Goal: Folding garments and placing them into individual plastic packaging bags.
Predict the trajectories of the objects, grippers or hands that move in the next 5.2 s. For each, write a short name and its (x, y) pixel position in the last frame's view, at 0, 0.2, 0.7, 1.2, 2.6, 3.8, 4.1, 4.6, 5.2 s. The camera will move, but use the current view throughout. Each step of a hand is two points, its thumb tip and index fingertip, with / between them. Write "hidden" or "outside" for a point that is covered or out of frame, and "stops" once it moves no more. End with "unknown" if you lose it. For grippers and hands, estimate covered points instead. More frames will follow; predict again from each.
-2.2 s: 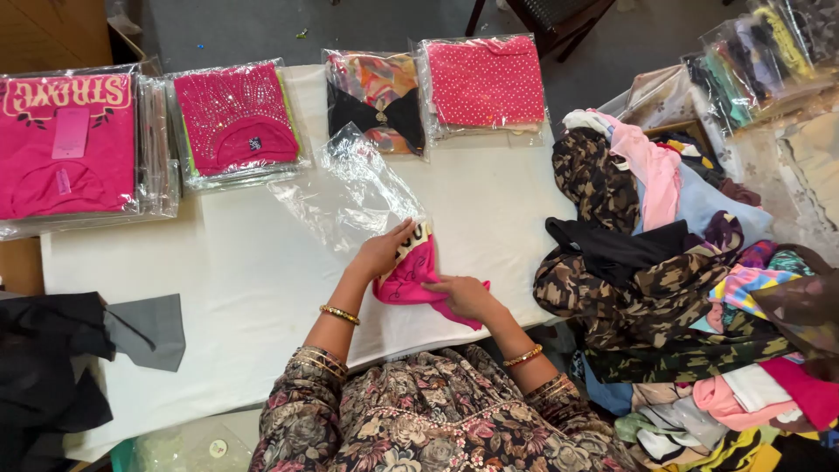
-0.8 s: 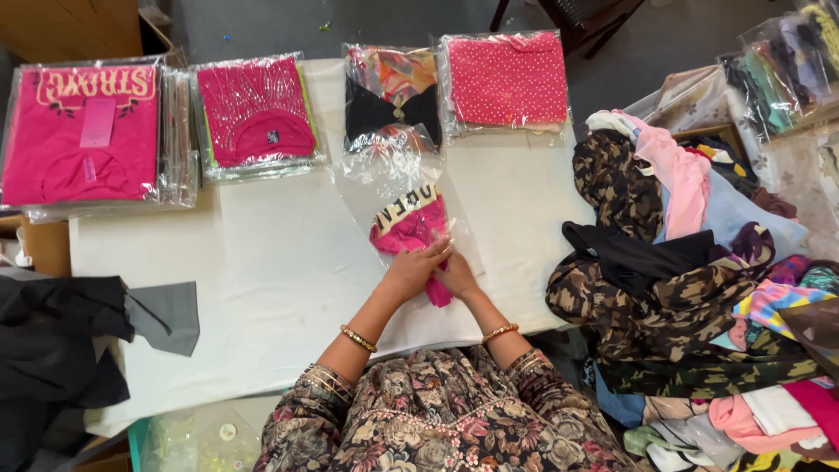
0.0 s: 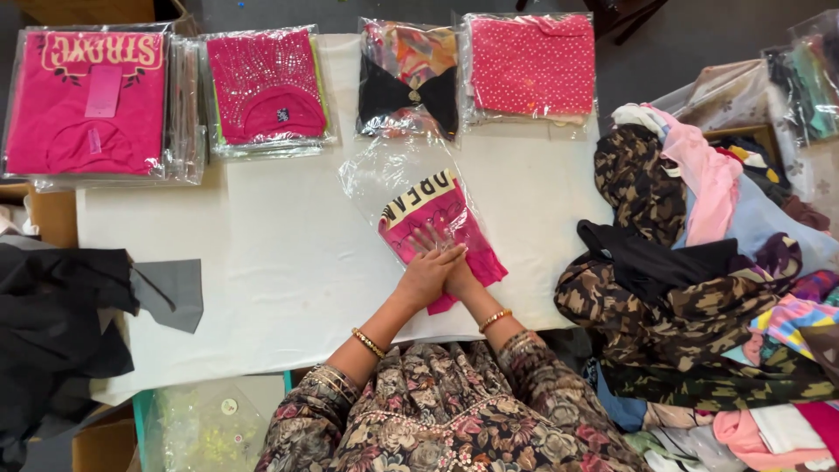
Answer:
pink DREAM t-shirt: (439, 239) (440, 235) (432, 225) (428, 221) (431, 218) (408, 204) (393, 193) (410, 212) (403, 209)
clear plastic bag: (413, 210) (414, 207) (413, 200) (408, 202) (415, 193) (402, 191) (400, 194) (404, 206) (409, 209)
left hand: (443, 275)/(463, 253) (449, 279)/(464, 257) (437, 282)/(452, 256) (417, 288)/(423, 263) (468, 279)/(457, 286) (446, 259)/(456, 234) (441, 261)/(457, 232) (448, 266)/(455, 240) (450, 272)/(461, 244)
right hand: (424, 258)/(412, 233) (408, 254)/(394, 231) (400, 225)/(401, 193) (387, 231)/(371, 207) (462, 279)/(458, 253) (454, 254)/(450, 238) (436, 236)/(429, 218) (464, 259)/(456, 250) (454, 257)/(454, 245)

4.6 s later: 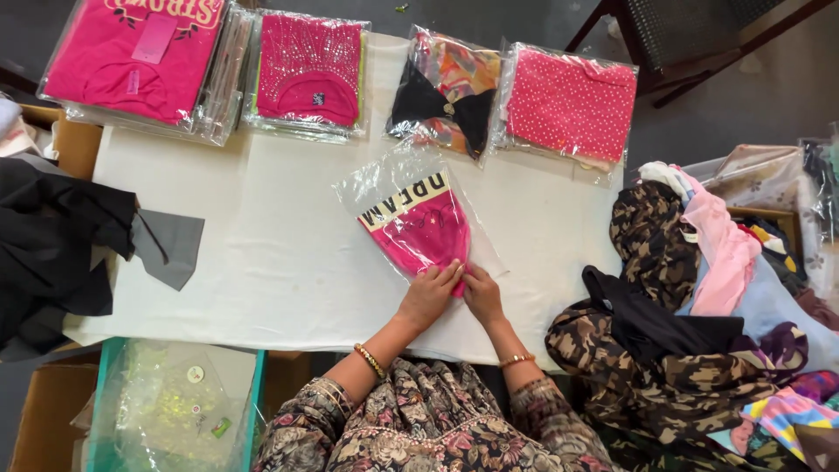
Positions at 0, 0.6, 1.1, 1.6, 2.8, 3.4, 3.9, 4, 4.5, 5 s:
left hand: (448, 289)/(460, 265) (449, 295)/(466, 271) (445, 296)/(466, 272) (451, 299)/(470, 270) (449, 310)/(470, 283) (449, 304)/(469, 271) (451, 298)/(471, 264) (451, 299)/(468, 264) (458, 293)/(479, 259) (456, 301)/(471, 268)
right hand: (465, 283)/(460, 273) (457, 278)/(458, 267) (448, 270)/(453, 250) (438, 266)/(437, 245) (417, 229)/(426, 200) (414, 209)/(427, 184) (405, 213)/(406, 182) (408, 212)/(407, 182) (401, 217)/(404, 190) (393, 209)/(399, 178)

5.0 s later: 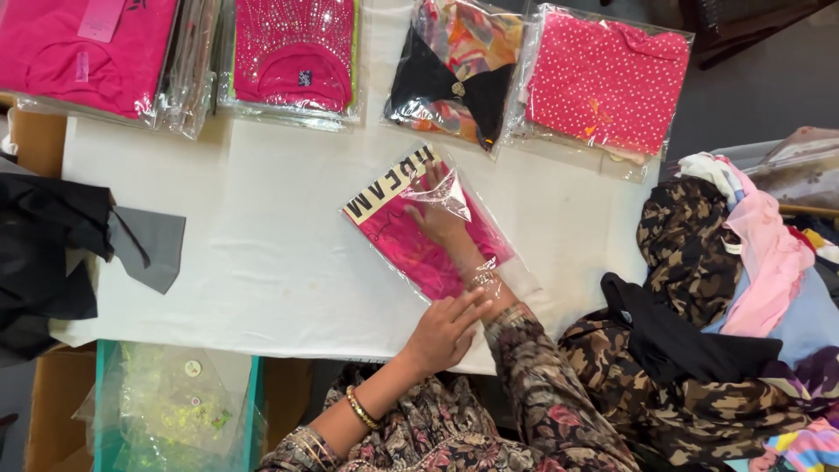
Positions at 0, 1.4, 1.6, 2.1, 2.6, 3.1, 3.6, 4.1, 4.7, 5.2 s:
pink DREAM t-shirt: (425, 223) (426, 232) (414, 232) (413, 230) (412, 235) (414, 246) (410, 244) (409, 248) (410, 252) (411, 232)
clear plastic bag: (435, 232) (432, 244) (418, 244) (416, 243) (412, 235) (414, 246) (410, 244) (409, 248) (410, 252) (411, 232)
left hand: (470, 332)/(489, 300) (397, 276)/(372, 257) (376, 273)/(351, 258) (378, 311)/(357, 292) (365, 313)/(362, 292) (369, 311)/(364, 315) (423, 294)/(418, 262) (435, 305)/(426, 268) (440, 315)/(434, 274) (362, 303)/(351, 290)
right hand: (401, 206)/(408, 171) (521, 275)/(527, 263) (494, 294)/(500, 285) (491, 294)/(495, 287) (485, 300)/(487, 285) (478, 311)/(477, 310) (424, 293)/(428, 261) (426, 276)/(432, 243) (413, 234)/(419, 196) (487, 286)/(492, 276)

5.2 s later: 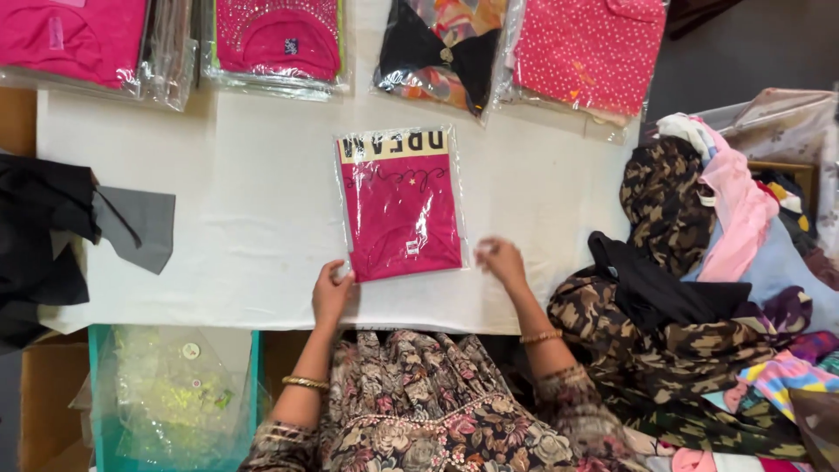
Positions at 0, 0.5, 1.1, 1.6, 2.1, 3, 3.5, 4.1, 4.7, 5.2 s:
pink DREAM t-shirt: (400, 203) (400, 210) (401, 213) (404, 222) (396, 220) outside outside outside outside (55, 5)
clear plastic bag: (400, 203) (400, 210) (401, 213) (404, 222) (396, 220) outside outside outside outside (55, 5)
left hand: (355, 275)/(343, 264) (363, 276)/(354, 283) (362, 271)/(354, 282) (366, 275)/(343, 259) (350, 267)/(337, 244) (187, 47)/outside (222, 54)/(208, 12) outside outside outside
right hand: (475, 253)/(478, 244) (461, 262)/(467, 265) (462, 259)/(469, 265) (454, 259)/(457, 250) (445, 266)/(447, 242) (356, 81)/(363, 50) (344, 70)/(355, 42) (276, 11)/outside (149, 95)/(162, 68) (139, 101)/(154, 86)

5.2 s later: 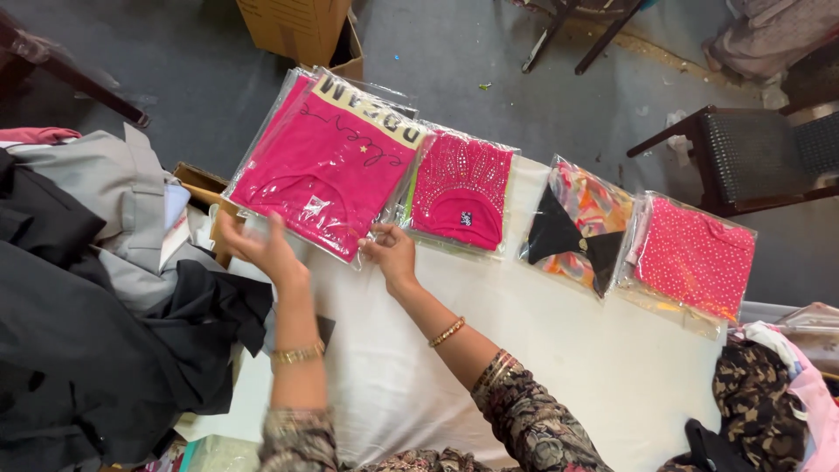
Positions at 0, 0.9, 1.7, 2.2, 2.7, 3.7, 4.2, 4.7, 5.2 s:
pink DREAM t-shirt: (333, 168) (345, 180) (343, 177) (340, 152) (340, 146) (337, 157) (337, 157) (350, 149) (359, 228)
clear plastic bag: (333, 168) (345, 180) (343, 177) (340, 152) (340, 146) (337, 157) (337, 157) (350, 149) (359, 228)
left hand: (277, 215)/(223, 209) (263, 154)/(272, 119) (287, 207)/(271, 177) (271, 158)/(258, 134) (265, 159)/(252, 155) (258, 212)/(217, 208) (327, 237)/(320, 231) (344, 207)/(325, 213) (329, 304)/(319, 292)
right hand: (360, 239)/(369, 227) (387, 265)/(388, 257) (403, 253)/(404, 239) (371, 240)/(375, 219) (370, 247)/(378, 217) (387, 276)/(396, 245) (418, 328)/(416, 310) (405, 284)/(404, 267) (429, 251)/(422, 249)

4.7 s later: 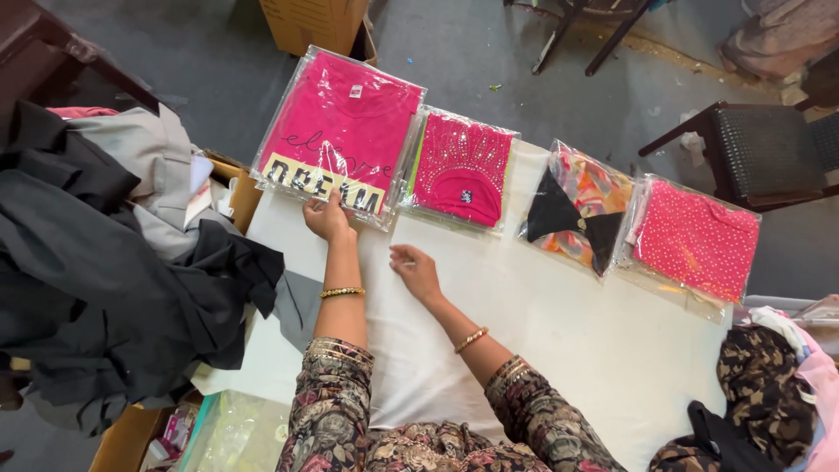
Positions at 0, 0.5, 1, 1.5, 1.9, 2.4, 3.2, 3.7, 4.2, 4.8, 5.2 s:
pink DREAM t-shirt: (341, 135) (351, 212) (347, 338) (361, 336) (361, 336) (361, 336) (361, 336) (361, 336) (361, 336) (361, 336) (352, 339)
clear plastic bag: (341, 135) (351, 212) (347, 338) (361, 336) (361, 336) (361, 336) (361, 336) (361, 336) (361, 336) (361, 336) (352, 339)
bagged black OMG t-shirt bundle: hidden (336, 129) (336, 129) (344, 137) (346, 138) (344, 150) (354, 171) (351, 185) (337, 147) (334, 117) (337, 135)
left hand: (336, 189)/(318, 196) (320, 282)/(312, 271) (300, 385)/(273, 380) (307, 148)/(278, 128) (309, 164)/(278, 139) (319, 193)/(285, 160) (324, 140)/(293, 122) (318, 210)/(292, 215) (308, 181)/(280, 199) (309, 179)/(274, 194) (287, 334)/(259, 326)
right hand: (391, 263)/(391, 248) (417, 234)/(411, 233) (391, 262)/(389, 254) (342, 232)/(337, 225) (344, 239)/(341, 235) (364, 225)/(366, 229) (379, 222)/(402, 220) (401, 188)/(422, 151) (370, 113)/(350, 64) (369, 85)/(370, 44) (428, 280)/(434, 263)

